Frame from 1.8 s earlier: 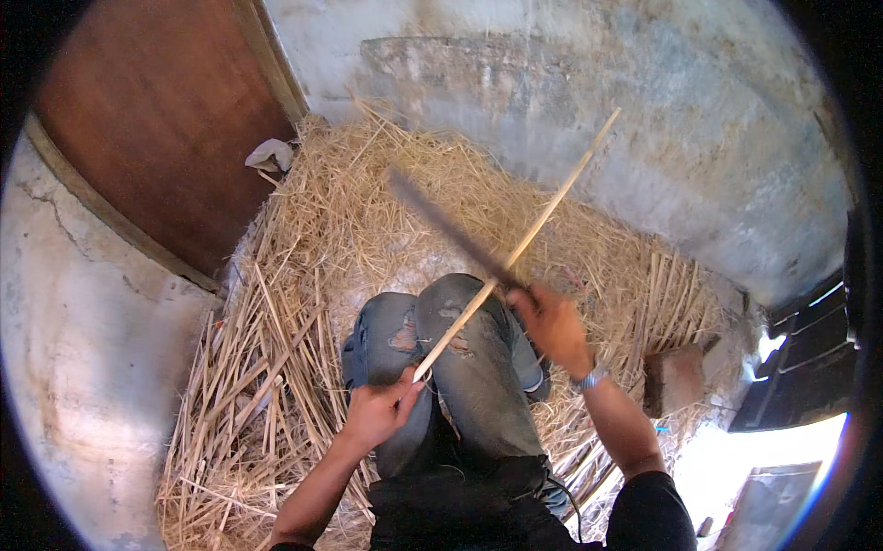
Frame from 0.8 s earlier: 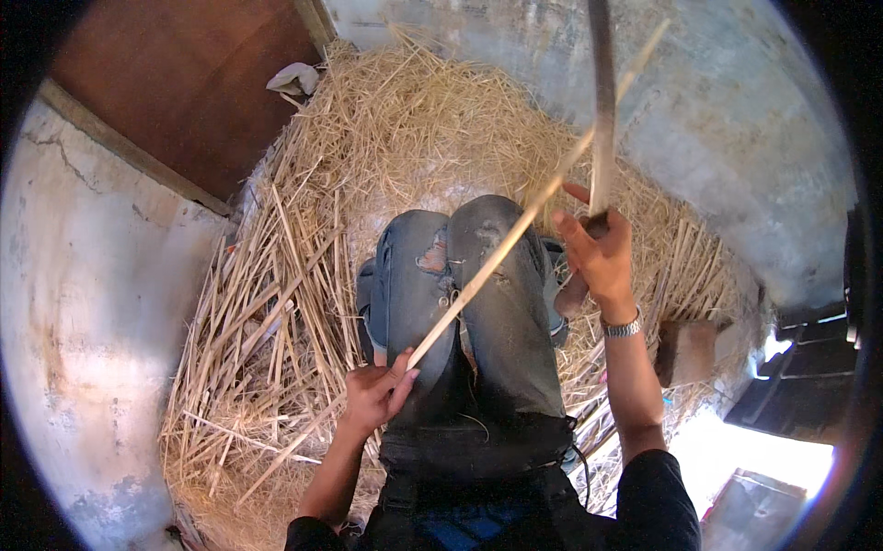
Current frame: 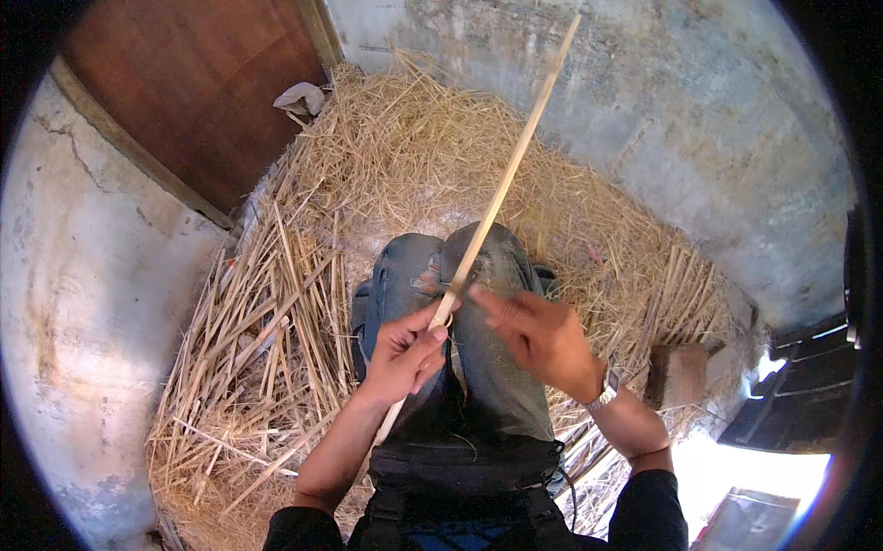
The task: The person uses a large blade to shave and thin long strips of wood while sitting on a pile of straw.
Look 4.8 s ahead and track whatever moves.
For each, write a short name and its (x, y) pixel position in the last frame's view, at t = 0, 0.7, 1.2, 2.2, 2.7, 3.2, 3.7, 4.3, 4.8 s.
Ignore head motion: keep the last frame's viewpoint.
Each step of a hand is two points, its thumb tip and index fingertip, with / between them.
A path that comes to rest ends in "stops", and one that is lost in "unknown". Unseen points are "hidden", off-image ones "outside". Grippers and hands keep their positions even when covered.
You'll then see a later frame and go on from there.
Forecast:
machete with wooden handle: (466, 285) (421, 277) (640, 169) (623, 299) (594, 287) (608, 304) stops
thin pale wood strip: (494, 209) (493, 228) (487, 223) (523, 182) hidden hidden hidden hidden hidden
brown wooden block: (676, 375) (676, 375) (676, 375) (676, 375) (676, 375) (676, 375) (676, 375) (676, 375) (697, 373)
left hand: (440, 331)/(454, 303) (417, 359)/(443, 343) (397, 383)/(417, 368) (413, 358)/(425, 341) (309, 398)/(301, 397) (353, 408)/(340, 401) (356, 403)/(351, 393) (368, 414)/(364, 404) (343, 406)/(333, 394)
right hand: (502, 321)/(496, 295) (520, 294)/(526, 272) (632, 214)/(636, 201) (507, 268)/(504, 236) (597, 295)/(597, 293) (609, 399)/(624, 409) (606, 398)/(625, 411) (646, 388)/(648, 412) (663, 383)/(658, 379)

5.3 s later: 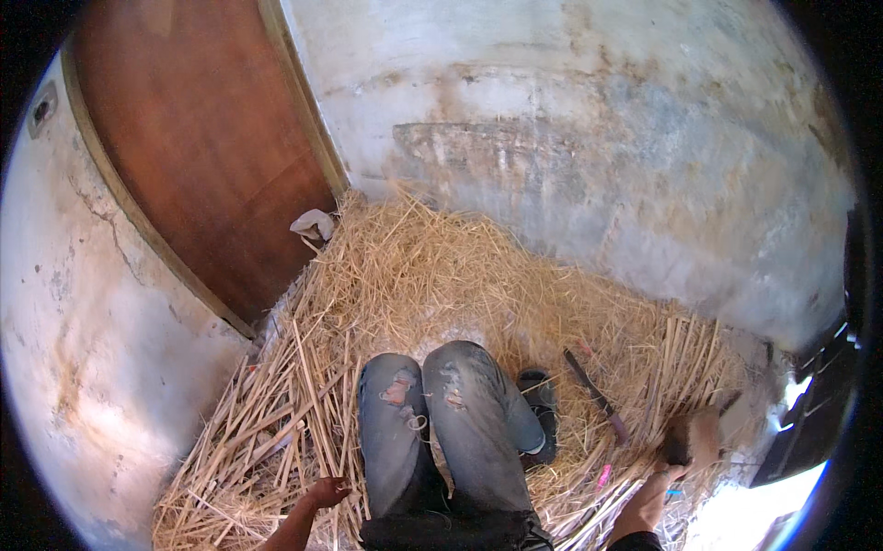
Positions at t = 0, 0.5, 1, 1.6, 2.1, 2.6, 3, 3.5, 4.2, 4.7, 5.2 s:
machete with wooden handle: (597, 395) (597, 395) (597, 395) (597, 395) (597, 395) (597, 395) (597, 395) (597, 395) (594, 390) (614, 403) (669, 347)
wide bamboo strip with splinters: hidden hidden hidden (670, 465) (717, 417) (621, 272) (390, 210) (360, 198) (339, 198) (362, 187) (322, 177)
brown wooden block: (693, 439) (693, 521) (666, 545) (666, 545) (666, 545) (666, 545) (666, 545) (666, 545) (666, 545) hidden hidden
left hand: (350, 493)/(346, 481) (359, 475)/(355, 464) (365, 487)/(364, 476) (363, 472)/(359, 459) (366, 458)/(367, 443) (331, 344)/(329, 329) (415, 230)/(418, 219) (375, 200)/(375, 194) (367, 232)/(372, 232) (357, 235)/(361, 225) (283, 88)/(301, 90)
right hand: (690, 448)/(687, 447) (702, 516)/(702, 517) (618, 471)/(629, 482) (682, 459)/(675, 467) (707, 426)/(716, 421) (625, 351)/(620, 350) (526, 324)/(527, 309) (574, 420)/(596, 409) (594, 419)/(620, 415) (620, 435)/(629, 432) (682, 396)/(681, 402)

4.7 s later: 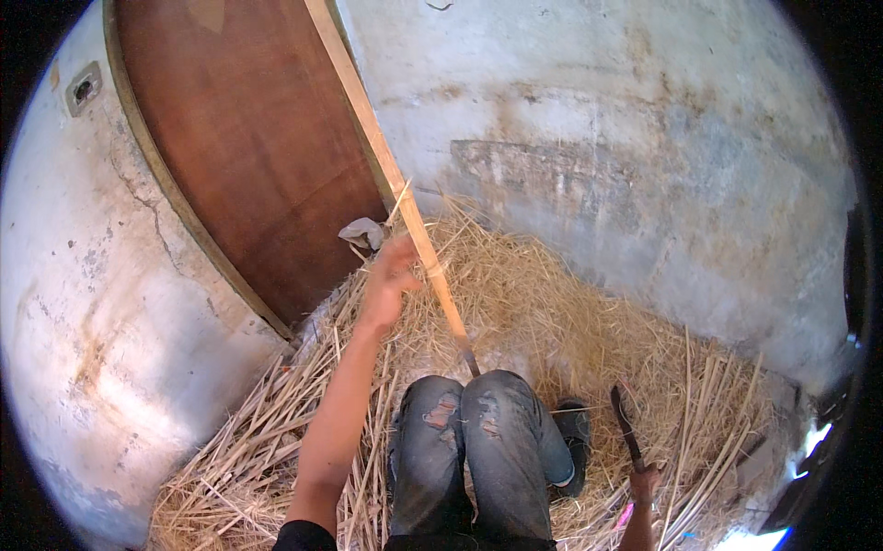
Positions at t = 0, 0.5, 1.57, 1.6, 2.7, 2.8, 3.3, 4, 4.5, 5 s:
machete with wooden handle: (631, 441) (698, 387) (492, 273) (492, 274) (584, 183) (684, 159) (508, 321) (481, 347) (483, 377) (479, 381)
wide bamboo strip with splinters: (407, 207) (367, 192) (423, 192) (425, 194) (402, 205) (400, 207) (412, 208) (422, 208) (435, 211) (436, 213)
left hand: (399, 256)/(402, 245) (335, 91)/(352, 97) outside outside outside/(349, 16) outside/(343, 19) outside/(360, 10) outside/(382, 5) outside outside
right hand: (631, 472)/(639, 470) (698, 437)/(697, 443) (532, 380)/(541, 325) (526, 378)/(536, 323) (652, 311)/(617, 296) (654, 325)/(646, 278) (561, 395)/(554, 379) (500, 409)/(484, 399) (470, 424)/(480, 419) (470, 417)/(480, 424)

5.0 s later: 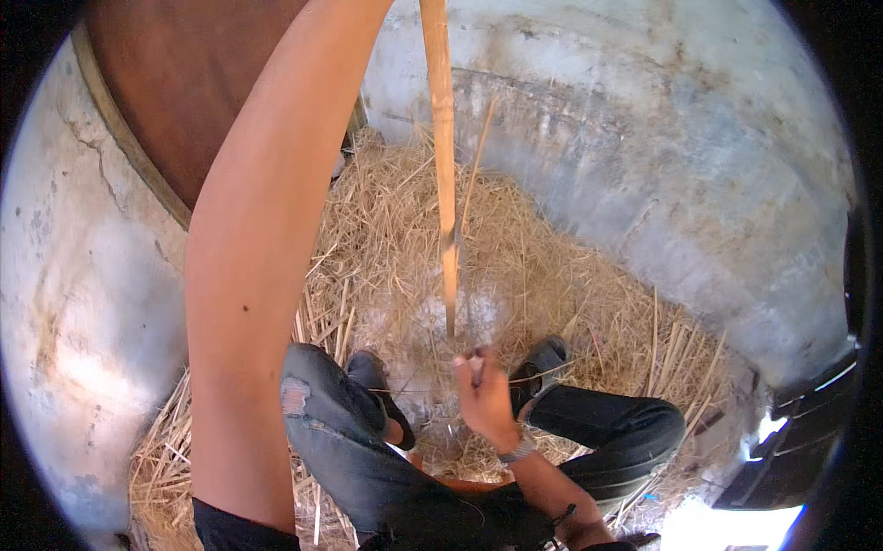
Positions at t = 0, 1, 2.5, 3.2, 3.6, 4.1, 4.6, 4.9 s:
machete with wooden handle: (469, 324) (470, 256) (443, 312) (666, 144) (628, 205) (532, 298) (502, 197) (703, 155)
wide bamboo strip with splinters: (443, 124) (365, 145) (360, 135) (395, 128) (398, 141) (404, 134) stops
right hand: (458, 365)/(468, 372) (497, 327)/(466, 348) (466, 339)/(454, 369) (683, 280)/(576, 309) (691, 331)/(593, 350) (569, 335)/(529, 372) (589, 266)/(531, 332) (735, 269)/(624, 284)

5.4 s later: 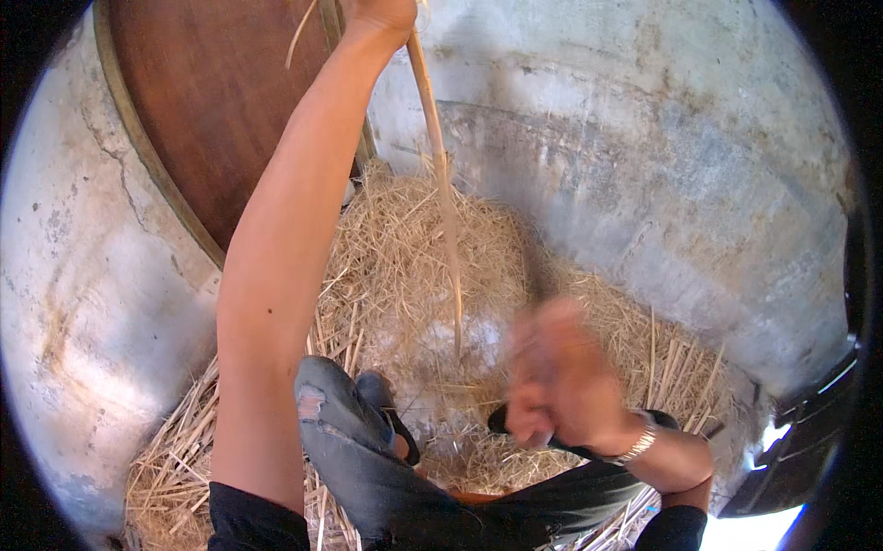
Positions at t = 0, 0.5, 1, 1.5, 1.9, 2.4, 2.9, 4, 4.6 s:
machete with wooden handle: (535, 269) (478, 285) (484, 357) (547, 227) (726, 171) (778, 218) (612, 187) (465, 382) (443, 369)
wide bamboo strip with splinters: (441, 172) (409, 162) (415, 166) (426, 169) (419, 165) (428, 163) (416, 169) (412, 169) (382, 173)
right hand: (579, 300)/(529, 345) (628, 310)/(569, 361) (518, 356)/(508, 397) (598, 292)/(537, 338) (649, 292)/(587, 318) (709, 283)/(631, 306) (641, 279)/(575, 312) (473, 395)/(473, 423) (469, 400)/(465, 422)

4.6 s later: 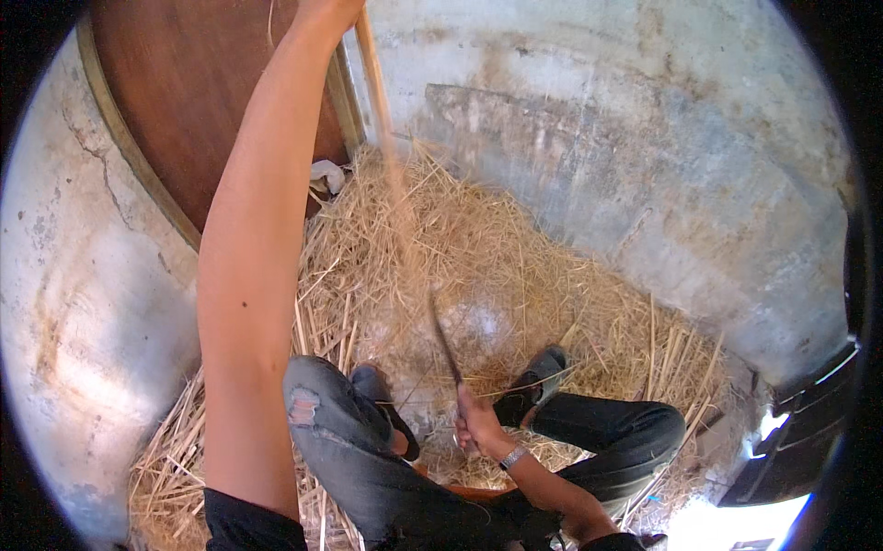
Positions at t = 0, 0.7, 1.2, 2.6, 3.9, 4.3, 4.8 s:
machete with wooden handle: (451, 361) (478, 332) (468, 335) (461, 350) (475, 345) (511, 332) (468, 356)
wide bamboo strip with splinters: (389, 154) (389, 141) (386, 157) (368, 178) (400, 167) (406, 179) (415, 175)
left hand: outside (382, 119)/(388, 116) (380, 147)/(406, 163) (392, 213)/(403, 241) (414, 236)/(433, 255) stops
right hand: (478, 393)/(473, 416) (487, 364)/(481, 390) (478, 382)/(471, 407) (476, 389)/(467, 417) (495, 379)/(478, 409) (506, 381)/(489, 405) (494, 391)/(489, 418)

